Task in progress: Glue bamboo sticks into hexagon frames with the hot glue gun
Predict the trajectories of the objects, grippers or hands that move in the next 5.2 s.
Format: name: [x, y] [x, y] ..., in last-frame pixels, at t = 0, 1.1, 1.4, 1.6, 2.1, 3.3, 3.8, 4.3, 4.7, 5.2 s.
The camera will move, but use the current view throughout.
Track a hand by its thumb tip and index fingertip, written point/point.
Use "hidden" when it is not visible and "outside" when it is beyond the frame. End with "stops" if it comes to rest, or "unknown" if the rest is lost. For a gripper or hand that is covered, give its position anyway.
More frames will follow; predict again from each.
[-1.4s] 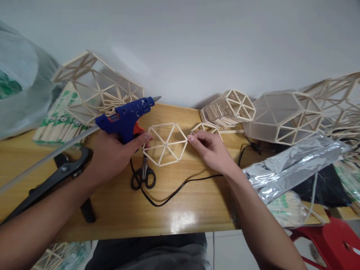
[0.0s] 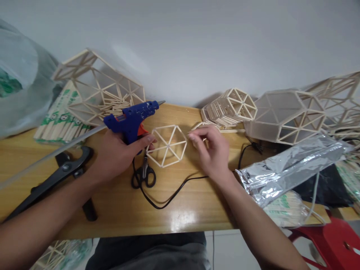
blue hot glue gun: [131, 120] [128, 116] [127, 115] [127, 115] [127, 115] [133, 119] [132, 123] [135, 130] [136, 133] [137, 133]
spoked bamboo hexagon frame: [167, 146] [166, 142] [166, 142] [165, 141] [165, 141] [169, 148] [191, 132] [192, 131] stops
left hand: [154, 135]/[149, 144] [151, 132]/[147, 141] [150, 131]/[146, 140] [150, 131]/[147, 141] [150, 131]/[147, 141] [154, 136]/[148, 144] [147, 131]/[139, 140] [144, 134]/[135, 145] [146, 138]/[137, 147] [146, 138]/[137, 148]
right hand: [190, 135]/[188, 138] [187, 140]/[192, 129] [192, 130]/[195, 130] [194, 127]/[198, 132] [187, 136]/[193, 134] [182, 138]/[179, 130] [191, 133]/[194, 128] [193, 131]/[194, 128] [195, 128]/[198, 128] [195, 129]/[198, 128]

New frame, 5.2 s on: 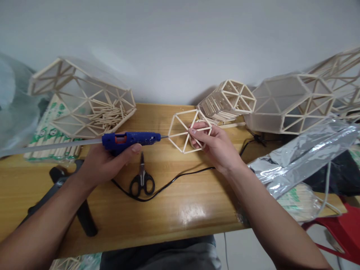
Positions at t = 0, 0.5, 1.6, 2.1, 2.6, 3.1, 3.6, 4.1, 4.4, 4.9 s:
blue hot glue gun: [129, 140] [130, 141] [123, 137] [124, 138] [125, 138] [129, 140] [133, 142] [136, 143] [136, 143] [124, 139]
spoked bamboo hexagon frame: [189, 131] [190, 131] [188, 134] [188, 134] [188, 134] [186, 135] [186, 135] [186, 135] [185, 135] [183, 139]
left hand: [138, 145]/[131, 156] [139, 147]/[132, 155] [134, 142]/[129, 151] [134, 141]/[130, 149] [134, 142]/[130, 150] [140, 144]/[128, 153] [142, 147]/[129, 155] [144, 148]/[129, 156] [144, 148]/[129, 156] [135, 143]/[131, 149]
right hand: [188, 130]/[192, 128] [188, 130]/[193, 128] [184, 135]/[190, 135] [183, 135]/[189, 136] [183, 134]/[189, 137] [180, 134]/[187, 139] [179, 134]/[186, 140] [179, 134]/[185, 139] [178, 135]/[185, 141] [176, 142]/[181, 138]

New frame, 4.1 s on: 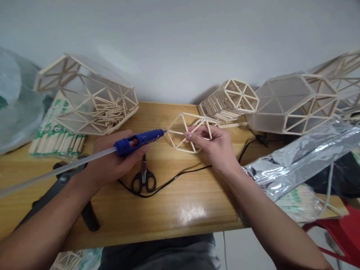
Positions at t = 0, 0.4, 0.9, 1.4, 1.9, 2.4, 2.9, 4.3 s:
blue hot glue gun: [138, 141] [138, 141] [127, 136] [131, 139] [122, 135] stops
spoked bamboo hexagon frame: [188, 133] [188, 134] [185, 137] [184, 142] [187, 139] [189, 140] stops
left hand: [147, 146]/[131, 153] [147, 146]/[132, 153] [138, 141]/[133, 146] [141, 145]/[133, 149] [134, 140]/[132, 148] [133, 137]/[135, 148] stops
right hand: [182, 133]/[187, 137] [181, 133]/[188, 139] [178, 140]/[183, 137] [177, 149]/[179, 140] [181, 141]/[185, 136] [184, 140]/[185, 135] stops

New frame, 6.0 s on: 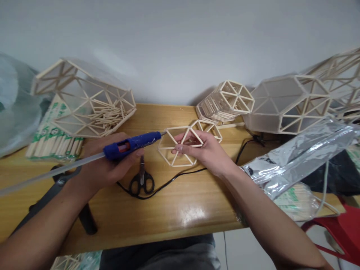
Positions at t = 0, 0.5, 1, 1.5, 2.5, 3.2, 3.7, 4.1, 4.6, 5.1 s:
spoked bamboo hexagon frame: [180, 147] [185, 140] [182, 146] [183, 147] [179, 151] [179, 151] [182, 145] stops
right hand: [173, 148]/[175, 142] [178, 142]/[184, 135] [175, 146]/[179, 143] [174, 149]/[177, 147] [171, 159]/[176, 150] [171, 158]/[176, 151] [171, 151]/[180, 147] stops

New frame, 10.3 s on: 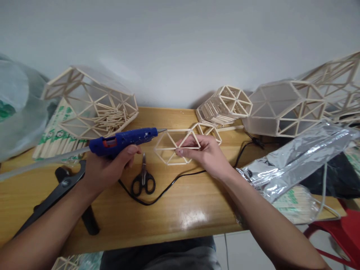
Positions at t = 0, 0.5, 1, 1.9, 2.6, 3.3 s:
blue hot glue gun: [121, 141] [124, 140] [128, 137] [133, 160] stops
spoked bamboo hexagon frame: [178, 147] [182, 141] [184, 138] [188, 131] [180, 160] [181, 171]
left hand: [136, 143]/[136, 153] [136, 142]/[138, 151] [133, 133]/[137, 151] outside [18, 205]/[27, 202] [48, 208]/[51, 221]
right hand: [172, 153]/[177, 151] [178, 145]/[181, 140] [181, 138]/[184, 133] [190, 129]/[190, 128] [178, 159]/[187, 154] [180, 171]/[190, 155]

